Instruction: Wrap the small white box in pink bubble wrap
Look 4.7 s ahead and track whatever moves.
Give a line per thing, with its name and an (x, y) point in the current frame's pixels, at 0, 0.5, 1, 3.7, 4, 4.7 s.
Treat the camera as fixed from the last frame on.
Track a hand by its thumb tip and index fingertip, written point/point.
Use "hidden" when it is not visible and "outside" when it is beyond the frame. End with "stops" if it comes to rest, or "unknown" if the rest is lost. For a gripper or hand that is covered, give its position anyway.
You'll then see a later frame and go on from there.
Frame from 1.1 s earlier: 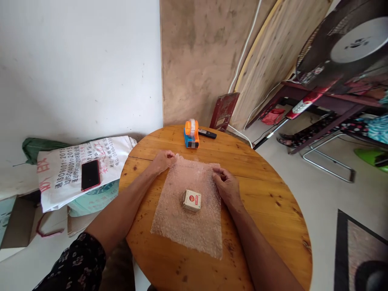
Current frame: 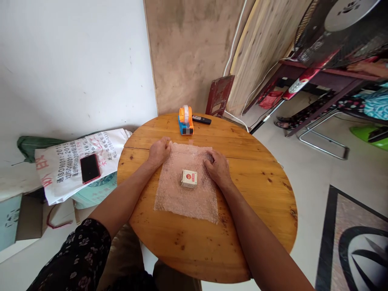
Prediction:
left hand: (170, 143)/(169, 140) (170, 142)/(170, 138) (180, 186)/(194, 167) (176, 175)/(184, 164) (174, 209)/(184, 196) (186, 200)/(185, 202)

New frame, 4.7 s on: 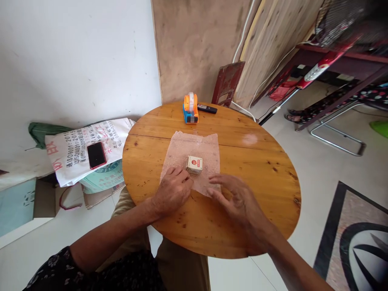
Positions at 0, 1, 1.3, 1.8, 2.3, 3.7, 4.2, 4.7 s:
small white box with red logo: (195, 165) (195, 171) (195, 170) (198, 169) (198, 172) hidden hidden hidden
left hand: (189, 184)/(189, 187) (185, 185)/(191, 186) (185, 185)/(192, 186) (190, 173)/(193, 172) (195, 169)/(192, 169) (170, 166)/(168, 158) (180, 174)/(172, 172) (187, 169)/(185, 169)
right hand: (210, 187)/(210, 181) (197, 179)/(192, 166) (197, 177)/(194, 167) (210, 167)/(202, 157) (212, 176)/(217, 183) (194, 177)/(190, 171) (193, 177)/(190, 172) (192, 177)/(187, 168)

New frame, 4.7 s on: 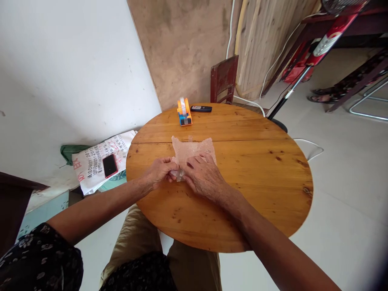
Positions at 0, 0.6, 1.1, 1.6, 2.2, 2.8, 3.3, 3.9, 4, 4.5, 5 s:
pink bubble wrap sheet: (192, 158) (194, 158) (197, 163) (197, 162) (187, 157) (182, 155) (184, 158) (190, 159) stops
left hand: (179, 168)/(177, 168) (186, 174)/(187, 173) (187, 172)/(189, 173) (188, 173)/(190, 174) (189, 172)/(192, 173) (182, 165)/(185, 163) (189, 168)/(185, 171) (187, 174)/(187, 172) (188, 174)/(188, 172) stops
right hand: (185, 175)/(181, 166) (197, 172)/(185, 153) (220, 156)/(221, 158) (208, 169)/(215, 157) (192, 163)/(197, 154) (187, 184)/(174, 159) (196, 178)/(190, 151) (191, 149)/(199, 153) (194, 149)/(198, 153) (192, 147)/(198, 154) (195, 140)/(199, 140)

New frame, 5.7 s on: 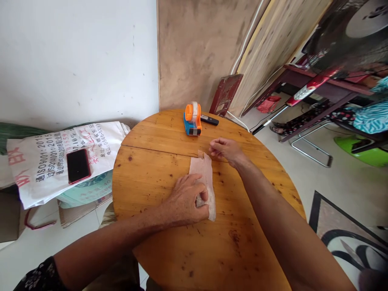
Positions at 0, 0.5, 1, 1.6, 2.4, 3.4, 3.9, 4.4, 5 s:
pink bubble wrap sheet: (204, 184) (205, 187) (203, 185) (204, 184) (207, 185) (206, 184) (205, 192) (200, 207) (199, 209)
left hand: (203, 207)/(204, 202) (201, 205)/(203, 202) (201, 204)/(204, 205) (202, 204)/(204, 204) (198, 202)/(207, 197) (198, 202)/(205, 197) (197, 201)/(196, 195) (198, 203)/(198, 183) (188, 215)/(199, 198)
right hand: (208, 144)/(212, 147) (204, 171)/(200, 169) (207, 165)/(209, 160) (200, 164)/(205, 166) (210, 167)/(217, 166) (209, 165)/(215, 164) (216, 181)/(217, 180) (213, 221)/(208, 222) (209, 224)/(197, 220)

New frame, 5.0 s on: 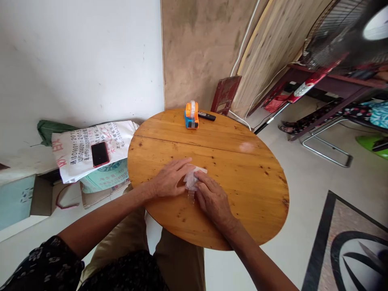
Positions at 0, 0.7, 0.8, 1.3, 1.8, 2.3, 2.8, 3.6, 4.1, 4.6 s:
pink bubble wrap sheet: (193, 178) (195, 166) (195, 166) (197, 166) (197, 170) (198, 171) (195, 171) stops
left hand: (185, 183)/(194, 170) (194, 162)/(194, 167) (196, 161)/(194, 167) (201, 167)/(204, 163) (200, 174)/(201, 168) (201, 172)/(202, 167) (197, 165)/(198, 168) (192, 166)/(196, 165) stops
right hand: (201, 188)/(191, 185) (197, 170)/(198, 151) (196, 172)/(198, 151) (198, 166)/(202, 150) (201, 166)/(200, 157) (206, 156)/(204, 160) (200, 162)/(196, 163) (197, 166)/(195, 166) (197, 168)/(193, 167) (200, 172)/(202, 155)

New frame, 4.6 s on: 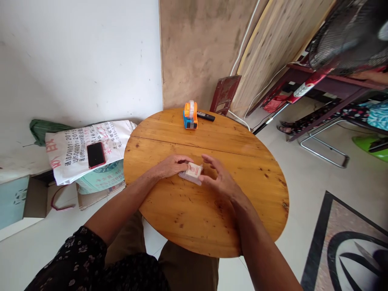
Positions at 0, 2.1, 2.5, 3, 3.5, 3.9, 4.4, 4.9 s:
left hand: (190, 166)/(195, 165) (160, 156)/(163, 156) (159, 158)/(163, 156) (164, 156)/(168, 156) (190, 162)/(192, 160) (191, 167)/(195, 162) stops
right hand: (199, 175)/(200, 157) (214, 179)/(211, 174) (215, 180)/(211, 177) (214, 182)/(211, 179) (204, 166)/(203, 165) (197, 175)/(195, 172) (196, 178)/(196, 170) (204, 167)/(202, 169)

